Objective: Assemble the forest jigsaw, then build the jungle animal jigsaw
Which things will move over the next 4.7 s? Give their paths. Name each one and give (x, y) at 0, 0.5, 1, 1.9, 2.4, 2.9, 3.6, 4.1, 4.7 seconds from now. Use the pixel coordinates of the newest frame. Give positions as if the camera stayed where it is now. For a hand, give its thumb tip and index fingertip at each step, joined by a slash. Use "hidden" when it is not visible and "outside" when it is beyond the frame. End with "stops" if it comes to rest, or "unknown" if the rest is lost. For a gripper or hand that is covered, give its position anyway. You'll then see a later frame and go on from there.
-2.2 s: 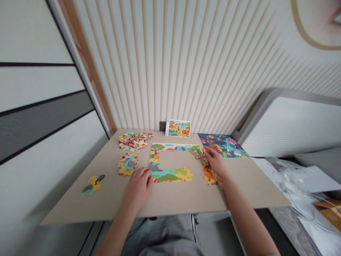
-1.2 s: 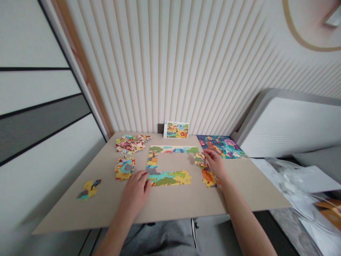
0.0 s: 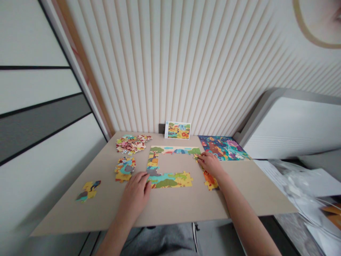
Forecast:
orange lion body puzzle section: (210, 180) (210, 180) (210, 178) (205, 177) stops
yellow and orange lion mane puzzle piece: hidden hidden (222, 185) hidden hidden hidden (221, 178) (221, 179) (209, 181)
right hand: (199, 160)/(197, 157) (199, 159)/(195, 158) (211, 168)/(209, 166) (203, 172)/(204, 164) (203, 170)/(200, 163) (204, 171)/(201, 164) (227, 185)/(228, 180) (225, 187)/(225, 178) (217, 179)/(217, 170)

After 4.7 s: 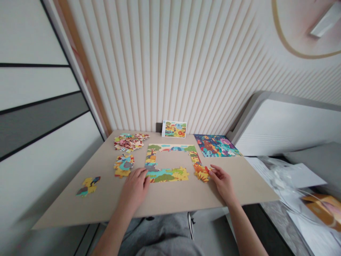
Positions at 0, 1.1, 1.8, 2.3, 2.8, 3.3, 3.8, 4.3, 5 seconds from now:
yellow and orange lion mane puzzle piece: (204, 175) (202, 172) (193, 158) (197, 157) (191, 159) (187, 165) (187, 166) (187, 165) (190, 161)
right hand: (211, 172)/(211, 165) (207, 168)/(205, 166) (197, 161)/(196, 152) (201, 157)/(201, 150) (195, 157)/(193, 156) (190, 159)/(186, 159) (197, 161)/(194, 158) (190, 169)/(188, 162) (191, 166)/(191, 159)

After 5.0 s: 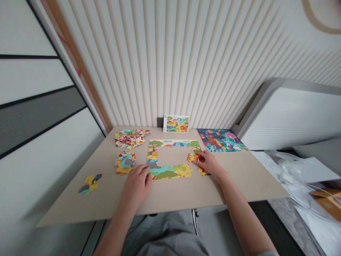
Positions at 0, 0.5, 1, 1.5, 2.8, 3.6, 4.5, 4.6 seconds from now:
yellow and orange lion mane puzzle piece: (193, 157) (199, 153) (196, 152) (196, 152) (194, 166) (193, 169) stops
right hand: (194, 162)/(194, 154) (202, 153)/(202, 153) (199, 155)/(199, 155) (199, 155)/(199, 155) (197, 160)/(191, 163) (197, 176)/(192, 166) (195, 178)/(190, 172) (193, 180)/(189, 172)

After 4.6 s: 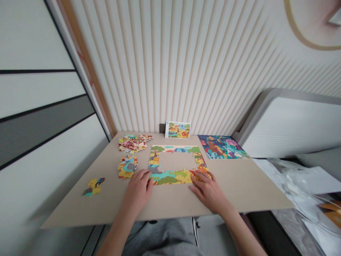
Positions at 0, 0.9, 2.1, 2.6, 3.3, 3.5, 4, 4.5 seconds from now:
turquoise and gray hippo puzzle piece: (128, 167) (128, 167) (128, 167) (128, 167) (129, 169) (129, 169) (132, 172) (144, 174)
left hand: (151, 179)/(153, 173) (153, 181)/(154, 174) (154, 181)/(154, 174) (147, 179)/(149, 171) (131, 176)/(127, 168) (130, 177)/(124, 169) (130, 177)/(132, 167) (141, 177)/(140, 167)
right hand: (193, 187)/(190, 178) (201, 181)/(201, 174) (200, 183)/(199, 176) (201, 182)/(199, 176) (200, 183)/(199, 176) (201, 183)/(199, 176) (201, 183)/(199, 176) (197, 182)/(194, 175)

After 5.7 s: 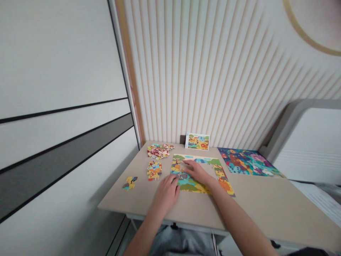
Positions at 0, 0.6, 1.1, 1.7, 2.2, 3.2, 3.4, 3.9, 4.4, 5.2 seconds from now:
yellow and orange animal puzzle piece: (153, 174) (153, 174) (153, 174) (153, 174) (153, 174) (153, 174) (153, 174) (156, 172) (158, 171) (184, 167)
left hand: (178, 186)/(181, 180) (179, 187)/(182, 178) (179, 186)/(183, 178) (179, 186)/(183, 177) (178, 186)/(182, 178) (177, 186)/(182, 177) (178, 187)/(182, 178) (163, 177)/(166, 170) (155, 174)/(154, 167) (179, 179)/(181, 180)
right hand: (185, 171)/(183, 163) (186, 177)/(183, 175) (184, 178)/(183, 176) (185, 179)/(181, 177) (184, 180)/(181, 179) (184, 180)/(180, 178) (186, 175)/(179, 173) (187, 176)/(181, 174) (186, 177)/(181, 176) (189, 165)/(186, 161)

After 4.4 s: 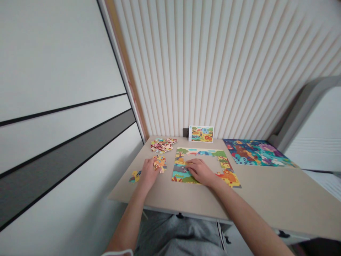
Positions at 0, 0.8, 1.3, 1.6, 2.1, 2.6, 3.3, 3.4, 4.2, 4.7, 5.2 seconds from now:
yellow and orange animal puzzle piece: (159, 165) (185, 160) (185, 156) (185, 156) (187, 156) (186, 158) stops
light blue elephant puzzle piece: (156, 161) (156, 161) (156, 161) (156, 161) (156, 161) (156, 161) (160, 163) (161, 164) (174, 163) (172, 163) (199, 157)
left hand: (159, 167)/(157, 161) (182, 172)/(184, 172) (183, 177)/(185, 170) (184, 177)/(185, 170) (183, 177)/(185, 170) (184, 178)/(185, 170) (169, 167)/(172, 163) (162, 166)/(163, 161) (173, 167)/(169, 160) (173, 169)/(171, 161) (175, 172)/(178, 169)
right hand: (190, 169)/(184, 169) (192, 158)/(189, 154) (190, 152)/(186, 152) (189, 153)/(186, 151) (190, 152)/(187, 152) (189, 156)/(187, 154) (191, 163)/(184, 161) (191, 163)/(184, 161) (181, 166)/(178, 165) (180, 165)/(178, 160) (205, 154)/(203, 155)

